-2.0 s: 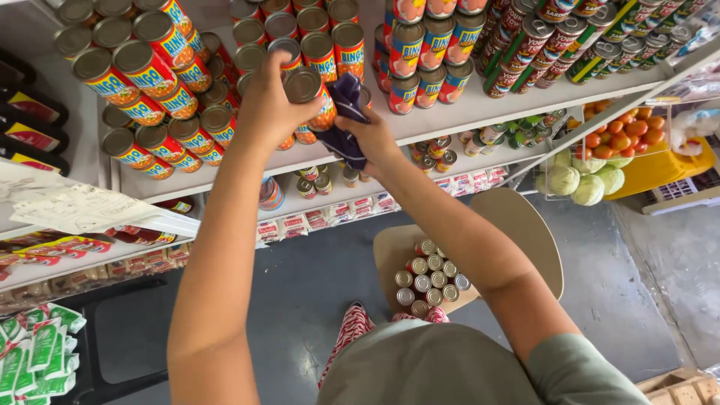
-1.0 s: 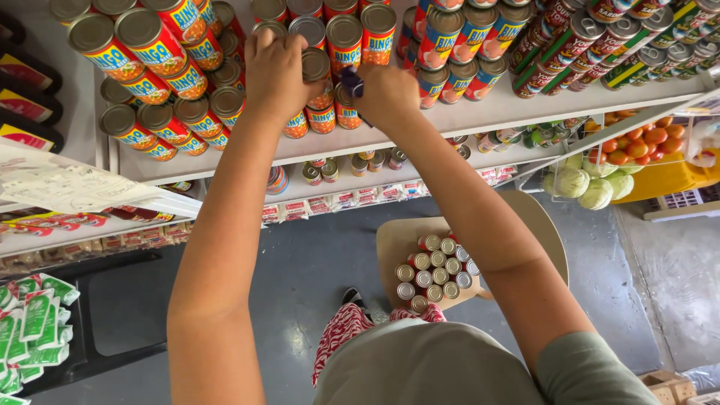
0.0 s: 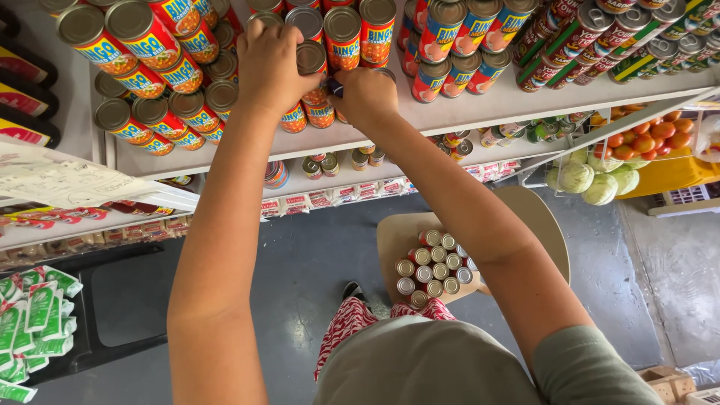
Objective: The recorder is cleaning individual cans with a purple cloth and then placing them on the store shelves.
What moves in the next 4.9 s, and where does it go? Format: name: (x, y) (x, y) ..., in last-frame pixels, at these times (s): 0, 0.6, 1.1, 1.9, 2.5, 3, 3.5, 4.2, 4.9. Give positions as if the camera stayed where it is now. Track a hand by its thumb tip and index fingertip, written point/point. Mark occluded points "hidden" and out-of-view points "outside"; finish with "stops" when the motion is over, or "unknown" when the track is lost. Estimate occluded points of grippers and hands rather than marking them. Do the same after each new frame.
purple cloth with white stripes: (334, 88) (344, 82) (352, 85) (449, 220) (444, 226) (409, 177) (390, 191) (382, 189) (394, 223)
red-orange Bingo can: (312, 68) (310, 67) (305, 66) hidden hidden (345, 57) stops
red-orange Bingo can: hidden hidden hidden (431, 225) (428, 218) hidden hidden (391, 219) (409, 170)
left hand: (315, 70)/(298, 41) (315, 73)/(295, 43) (309, 73)/(290, 42) (427, 227)/(428, 223) (435, 231)/(426, 212) (411, 165)/(411, 162) (388, 161)/(402, 153) (369, 162)/(399, 151) (360, 156)/(410, 164)
right hand: (335, 99)/(343, 88) (345, 95)/(350, 77) (351, 97)/(358, 84) (444, 234)/(453, 219) (441, 234)/(448, 221) (416, 212)/(412, 182) (417, 217)/(399, 193) (425, 207)/(392, 192) (443, 259)/(399, 228)

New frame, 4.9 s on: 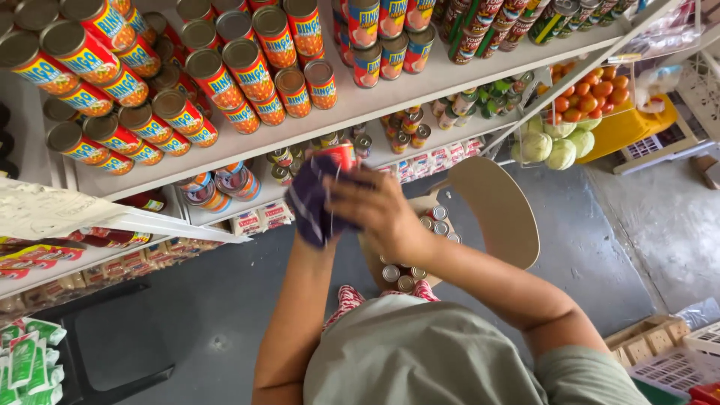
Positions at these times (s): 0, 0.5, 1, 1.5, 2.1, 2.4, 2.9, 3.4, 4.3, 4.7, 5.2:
purple cloth with white stripes: (316, 200) (328, 220) (337, 179) (341, 165) (346, 150) (373, 148) (348, 158) (341, 169) (375, 193) (372, 192) (330, 125)
red-orange Bingo can: (338, 160) (312, 163) (317, 164) (314, 168) (328, 173) (345, 179) (336, 182) (333, 187) (326, 175) (331, 168) (288, 66)
left hand: (291, 154)/(338, 154) (267, 156)/(316, 141) (291, 149)/(323, 151) (286, 145)/(296, 149) (286, 150)/(320, 155) (358, 163)/(343, 156) (359, 184)/(335, 147) (351, 187)/(333, 157) (372, 184)/(311, 147) (358, 187)/(318, 143) (301, 80)/(269, 34)
right hand: (362, 223)/(324, 206) (368, 221)/(338, 216) (359, 203)/(335, 184) (364, 199)/(342, 172) (359, 179)/(347, 165) (398, 164)/(390, 143) (367, 185)/(362, 165) (360, 197)/(362, 180) (361, 154)/(361, 169) (351, 150)/(350, 167) (309, 114)/(306, 93)

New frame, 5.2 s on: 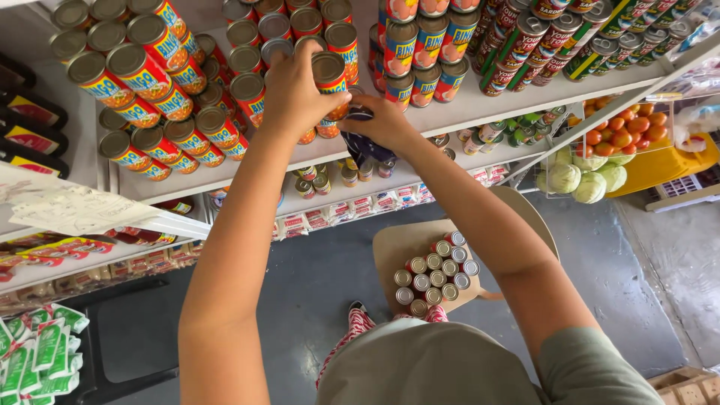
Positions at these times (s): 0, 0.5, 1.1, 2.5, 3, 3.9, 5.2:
purple cloth with white stripes: (363, 141) (351, 142) (350, 149) (457, 259) (453, 259) (474, 245) (371, 255)
red-orange Bingo can: (330, 81) (327, 82) (325, 80) hidden hidden (320, 69) (320, 69)
red-orange Bingo can: (454, 240) hidden hidden (439, 246) (440, 255) (427, 227) (341, 193)
left hand: (342, 95)/(318, 50) (339, 97)/(312, 59) (341, 96)/(309, 60) (436, 250)/(441, 237) (441, 251)/(448, 245) (422, 219)/(417, 203) (301, 166)/(338, 168)
right hand: (345, 128)/(344, 108) (337, 122)/(339, 104) (337, 125)/(344, 108) (457, 251)/(464, 240) (454, 255)/(449, 245) (471, 240)/(473, 230) (408, 287)/(391, 268)

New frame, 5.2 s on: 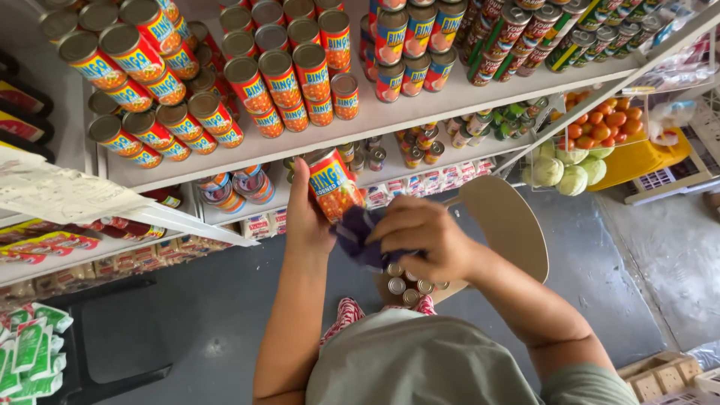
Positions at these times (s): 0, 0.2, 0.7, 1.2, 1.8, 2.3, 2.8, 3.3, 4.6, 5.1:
purple cloth with white stripes: (362, 237) (337, 221) (345, 178) (374, 132) (378, 131) (354, 156) (364, 185) (369, 169) (370, 211) (355, 175)
red-orange Bingo can: (333, 186) (344, 180) (350, 222) (343, 186) (344, 191) (342, 195) (337, 186) (331, 175) (323, 175) (335, 182)
left hand: (295, 162)/(330, 163) (302, 164)/(345, 183) (306, 167)/(348, 170) (309, 157)/(342, 158) (300, 162)/(347, 160) (308, 164)/(342, 154) (308, 158)/(334, 155) (300, 160)/(317, 159) (306, 159)/(319, 157) (303, 170)/(332, 157)
right hand: (396, 264)/(381, 250) (359, 260)/(348, 242) (354, 214)/(345, 193) (383, 160)/(375, 137) (385, 159)/(380, 137) (362, 188)/(351, 165) (359, 203)/(354, 183) (369, 195)/(370, 179) (368, 220)/(359, 203) (356, 208)/(362, 193)

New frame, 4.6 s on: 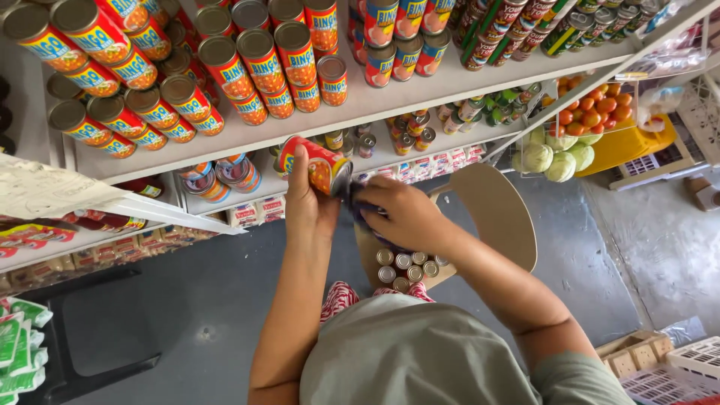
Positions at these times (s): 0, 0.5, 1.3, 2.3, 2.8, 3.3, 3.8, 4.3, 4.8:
purple cloth with white stripes: (364, 205) (349, 168) (351, 186) (365, 194) (382, 177) (359, 184) (377, 217) (384, 146) (361, 119)
red-orange Bingo can: (315, 166) (328, 174) (336, 182) (340, 184) (345, 190) (342, 191) (348, 171) (353, 92) (334, 55)
left hand: (297, 149)/(311, 147) (293, 161)/(325, 147) (362, 192)/(352, 151) (360, 191)/(354, 162) (361, 192)/(347, 166) (360, 200)/(351, 163) (386, 177)/(340, 149) (374, 109)/(352, 63) (348, 64)/(326, 28)
right hand: (362, 215)/(353, 197) (351, 203)/(356, 186) (360, 213)/(357, 195) (372, 230)/(344, 212) (382, 202)/(363, 190) (371, 198)/(345, 184) (376, 176)/(360, 182) (384, 110)/(374, 113) (350, 103)/(347, 80)

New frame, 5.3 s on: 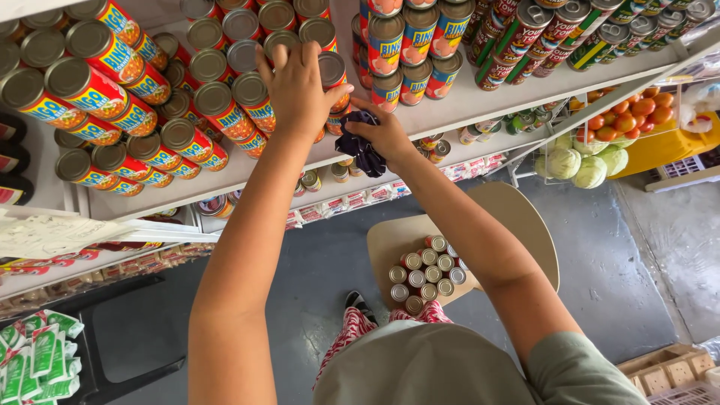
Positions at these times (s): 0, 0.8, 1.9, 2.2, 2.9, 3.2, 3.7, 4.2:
purple cloth with white stripes: (361, 143) (359, 143) (390, 171) (407, 244) (446, 296) (456, 263) (478, 234) (403, 214)
red-orange Bingo can: (332, 78) (331, 76) (336, 95) stops
red-orange Bingo can: (436, 244) (436, 244) (436, 244) (436, 244) (436, 244) (427, 239) (451, 239) hidden
left hand: (346, 84)/(317, 55) (346, 82)/(315, 53) (366, 141)/(341, 132) (408, 240)/(398, 241) (440, 255)/(436, 244) (432, 247)/(436, 236) (457, 243)/(453, 213) (398, 195)/(409, 195)
right hand: (350, 128)/(349, 101) (347, 131)/(347, 100) (374, 155)/(388, 139) (412, 225)/(409, 227) (445, 280)/(452, 281) (461, 250)/(472, 256) (479, 226)/(488, 217) (394, 242)/(390, 212)

